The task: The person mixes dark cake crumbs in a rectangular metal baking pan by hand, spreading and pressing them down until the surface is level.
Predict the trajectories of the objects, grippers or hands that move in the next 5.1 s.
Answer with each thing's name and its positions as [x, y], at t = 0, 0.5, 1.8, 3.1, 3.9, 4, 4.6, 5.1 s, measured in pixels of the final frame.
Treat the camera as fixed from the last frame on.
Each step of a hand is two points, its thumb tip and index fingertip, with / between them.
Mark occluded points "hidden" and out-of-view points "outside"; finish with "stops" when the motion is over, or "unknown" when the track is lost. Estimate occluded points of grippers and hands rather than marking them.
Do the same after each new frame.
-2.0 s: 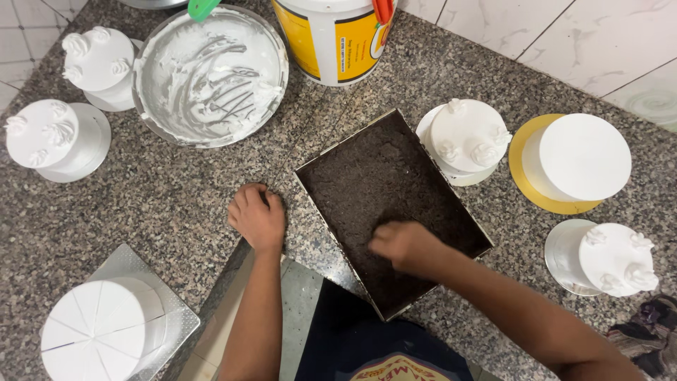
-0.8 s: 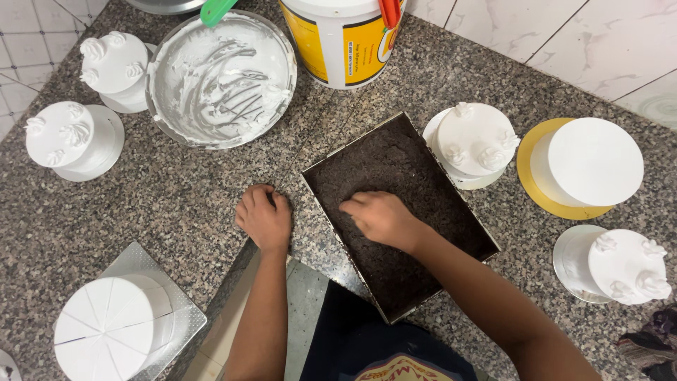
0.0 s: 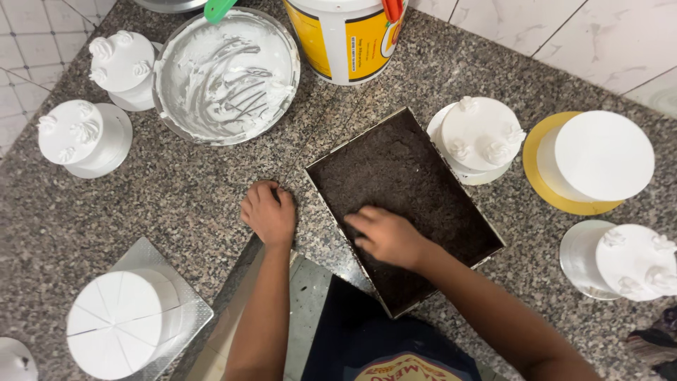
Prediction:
right hand: [359, 240]/[350, 221] [371, 212]/[368, 211] [330, 190]/[322, 180] [372, 166]/[367, 150] [360, 218]/[348, 198] [373, 225]/[360, 197] [350, 212]/[336, 194] [357, 198]/[349, 178]

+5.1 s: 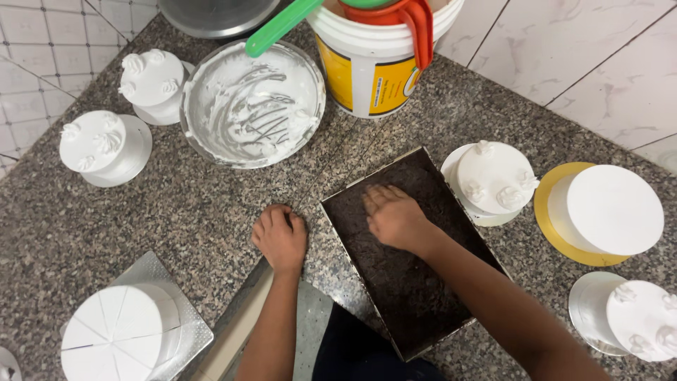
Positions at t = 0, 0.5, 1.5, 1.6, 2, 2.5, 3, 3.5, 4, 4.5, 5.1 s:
right hand: [371, 226]/[364, 206] [373, 218]/[376, 202] [378, 229]/[368, 223] [381, 226]/[372, 220] [381, 272]/[368, 255] [358, 224]/[348, 209] [386, 221]/[379, 223] [383, 214]/[377, 190] [399, 203]/[393, 206] [388, 220]/[379, 212] [380, 238]/[370, 239]

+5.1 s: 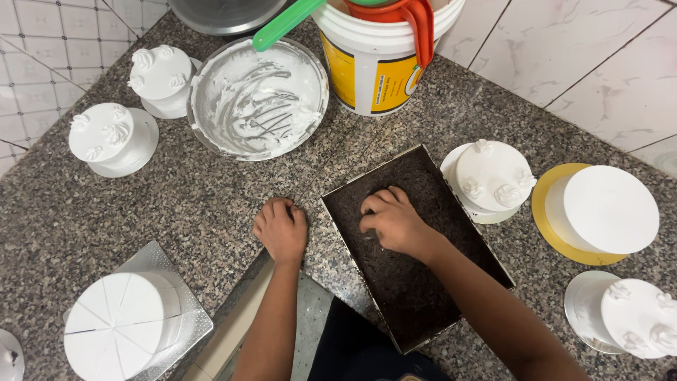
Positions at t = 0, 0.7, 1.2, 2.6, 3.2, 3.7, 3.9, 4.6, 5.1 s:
right hand: [377, 232]/[367, 234] [350, 253]/[346, 252] [395, 237]/[388, 229] [426, 240]/[420, 233] [397, 309]/[373, 273] [367, 242]/[348, 199] [388, 283]/[363, 255] [410, 293]/[393, 252] [427, 293]/[405, 250]

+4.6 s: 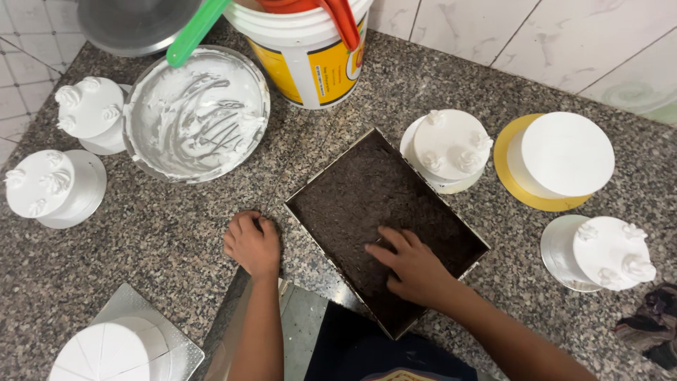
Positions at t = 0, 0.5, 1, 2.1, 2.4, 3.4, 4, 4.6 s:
right hand: [392, 281]/[369, 244] [409, 278]/[381, 240] [348, 209]/[343, 188] [413, 247]/[407, 218] [419, 256]/[435, 240] [386, 288]/[379, 224] [407, 257]/[412, 210] [413, 221]/[390, 211]

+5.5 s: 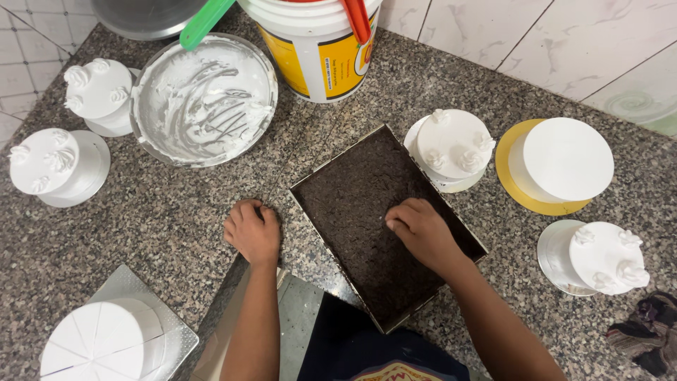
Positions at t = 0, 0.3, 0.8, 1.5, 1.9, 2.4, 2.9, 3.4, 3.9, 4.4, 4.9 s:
right hand: [390, 223]/[391, 220] [392, 226]/[391, 220] [389, 222]/[389, 218] [366, 217]/[368, 198] [391, 288]/[373, 261] [353, 273]/[342, 254] [385, 217]/[378, 193] [395, 291]/[365, 259] [420, 223]/[411, 209] [451, 249]/[451, 246] [451, 247]/[453, 243]

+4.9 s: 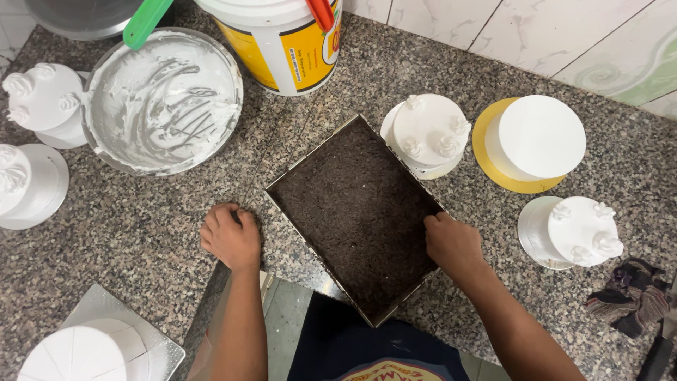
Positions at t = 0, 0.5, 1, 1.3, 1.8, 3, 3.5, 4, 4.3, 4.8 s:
right hand: [431, 233]/[432, 229] [430, 237]/[429, 233] [429, 233]/[431, 230] [428, 232]/[432, 229] [347, 285]/[339, 282] [358, 292]/[340, 262] [321, 211]/[306, 191] [353, 260]/[342, 227] [346, 224]/[335, 209] [358, 271]/[342, 247]

